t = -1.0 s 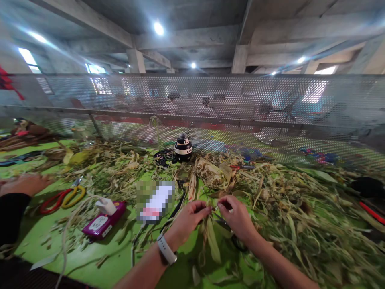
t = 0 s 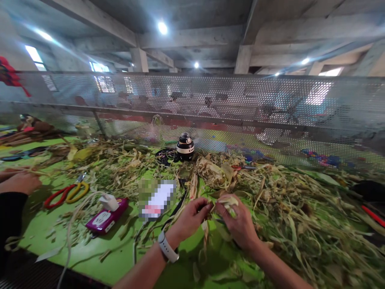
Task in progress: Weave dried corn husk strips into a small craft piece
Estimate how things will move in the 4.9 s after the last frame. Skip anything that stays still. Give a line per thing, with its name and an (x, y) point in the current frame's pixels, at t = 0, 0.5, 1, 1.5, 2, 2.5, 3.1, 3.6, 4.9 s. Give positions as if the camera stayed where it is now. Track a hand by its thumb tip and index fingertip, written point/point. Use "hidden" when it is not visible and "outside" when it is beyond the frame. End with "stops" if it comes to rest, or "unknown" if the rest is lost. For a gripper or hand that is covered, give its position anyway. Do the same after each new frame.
left hand: (215, 206)/(212, 213) (216, 209)/(211, 209) (213, 207)/(210, 210) (217, 213)/(212, 215) (215, 210)/(209, 207) (216, 212)/(211, 209) (217, 217)/(210, 211) (214, 210)/(209, 210) (212, 205)/(207, 206)
right hand: (218, 206)/(216, 206) (218, 201)/(218, 205) (227, 213)/(216, 197) (218, 203)/(221, 209) (216, 205)/(217, 206) (215, 210)/(218, 212) (216, 209)/(218, 213) (214, 209)/(219, 211) (214, 207)/(220, 215)

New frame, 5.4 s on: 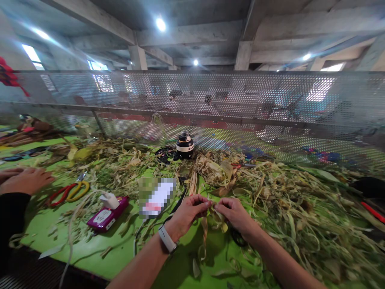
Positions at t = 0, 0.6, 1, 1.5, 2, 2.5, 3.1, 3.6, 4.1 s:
woven corn husk strips: (212, 210) (213, 216) (213, 212) (213, 212) (213, 214) (211, 209) (216, 214) (215, 215) (224, 223)
left hand: (213, 204)/(209, 205) (214, 208)/(212, 205) (212, 205)/(210, 202) (211, 206)/(212, 201) (211, 206)/(210, 204) (209, 197)/(206, 199) (216, 214)/(214, 197) (218, 212)/(214, 220) (229, 233)/(218, 243)
right hand: (214, 206)/(221, 214) (213, 211)/(218, 215) (214, 205)/(215, 208) (215, 204)/(217, 206) (214, 206)/(216, 201) (217, 205)/(219, 204) (218, 202)/(221, 209) (213, 203)/(216, 209) (220, 192)/(221, 198)

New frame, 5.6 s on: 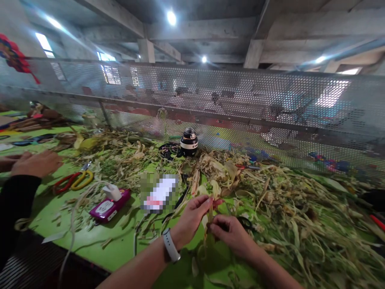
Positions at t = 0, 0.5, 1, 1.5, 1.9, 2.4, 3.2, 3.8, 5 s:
woven corn husk strips: (211, 208) (219, 208) (220, 218) (212, 222) (222, 221) (225, 222) (213, 213) (213, 209) (215, 206)
left hand: (215, 200)/(216, 204) (223, 211)/(219, 209) (228, 223)/(222, 227) (226, 233)/(222, 234) (222, 219)/(225, 226) (226, 227)/(226, 234) (215, 199)/(211, 207) (216, 201)/(212, 207) (214, 204)/(214, 201)
right hand: (208, 227)/(215, 237) (227, 199)/(228, 213) (227, 202)/(230, 202) (215, 221)/(209, 205) (227, 203)/(225, 202) (226, 201)/(226, 203) (223, 209)/(225, 217) (229, 207)/(232, 216) (213, 217)/(216, 227)

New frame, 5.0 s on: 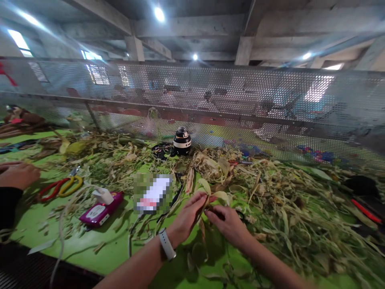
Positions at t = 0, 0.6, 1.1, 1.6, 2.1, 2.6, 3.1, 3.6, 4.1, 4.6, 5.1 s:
woven corn husk strips: (208, 201) (210, 203) (208, 205) (211, 206) (217, 213) (216, 217) (209, 216) (215, 213) (210, 209) (210, 209) (207, 202)
left hand: (208, 199)/(208, 197) (214, 202)/(215, 205) (214, 203)/(215, 207) (217, 212)/(213, 215) (219, 216)/(218, 223) (219, 219)/(219, 222) (224, 239)/(222, 242) (212, 206)/(214, 209) (215, 205)/(214, 206) (213, 202)/(213, 206) (208, 196)/(208, 197)
right hand: (206, 212)/(210, 222) (207, 211)/(210, 217) (205, 218)/(210, 225) (215, 211)/(211, 210) (215, 201)/(216, 203) (212, 206)/(216, 216) (206, 214)/(208, 220) (223, 196)/(227, 207) (214, 210)/(218, 219) (216, 207)/(219, 216) (223, 194)/(224, 201)

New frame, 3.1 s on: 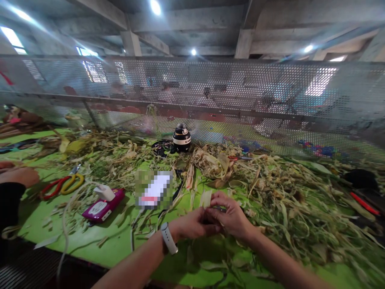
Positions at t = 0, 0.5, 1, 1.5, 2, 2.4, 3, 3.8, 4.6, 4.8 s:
woven corn husk strips: (209, 210) (215, 207) (210, 204) (210, 203) (207, 197) (205, 198) (199, 194) (210, 197) stops
left hand: (224, 232)/(222, 235) (212, 200)/(214, 204) (215, 199)/(214, 200) (213, 197)/(213, 201) (208, 191)/(208, 192) (205, 190)/(203, 189) (204, 190)/(204, 188) (214, 200)/(212, 198) (212, 202)/(213, 199) (211, 206)/(216, 202)
right hand: (206, 209)/(208, 214) (223, 191)/(227, 201) (214, 204)/(218, 213) (216, 202)/(220, 210) (222, 189)/(224, 195) (210, 203)/(211, 206) (208, 206)/(209, 213) (217, 193)/(219, 193) (217, 198)/(214, 199) (219, 192)/(218, 196)

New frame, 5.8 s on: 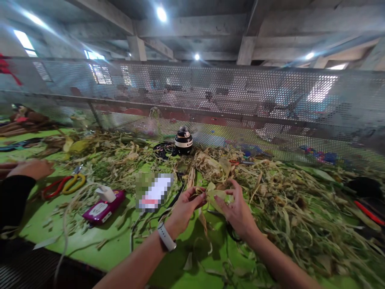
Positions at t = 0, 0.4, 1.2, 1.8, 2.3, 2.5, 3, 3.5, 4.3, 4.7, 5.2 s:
woven corn husk strips: (210, 201) (209, 202) (210, 200) (211, 208) (213, 212) (211, 213) (212, 214) (213, 217) (213, 217) (213, 216) (211, 219)
left hand: (208, 195)/(205, 191) (208, 198)/(207, 195) (209, 198)/(206, 193) (211, 206)/(204, 199) (214, 210)/(205, 207) (215, 213)/(205, 208) (219, 219)/(206, 209) (219, 219)/(208, 206) (219, 219)/(208, 208) (217, 218)/(207, 205) (215, 221)/(211, 204)
right hand: (219, 196)/(230, 179) (219, 207)/(218, 209) (220, 195)/(222, 190) (224, 217)/(213, 200) (219, 203)/(222, 212) (213, 209)/(219, 218) (217, 215)/(220, 221) (216, 218)/(218, 218) (216, 216)/(213, 212) (217, 214)/(216, 199) (212, 217)/(213, 214)

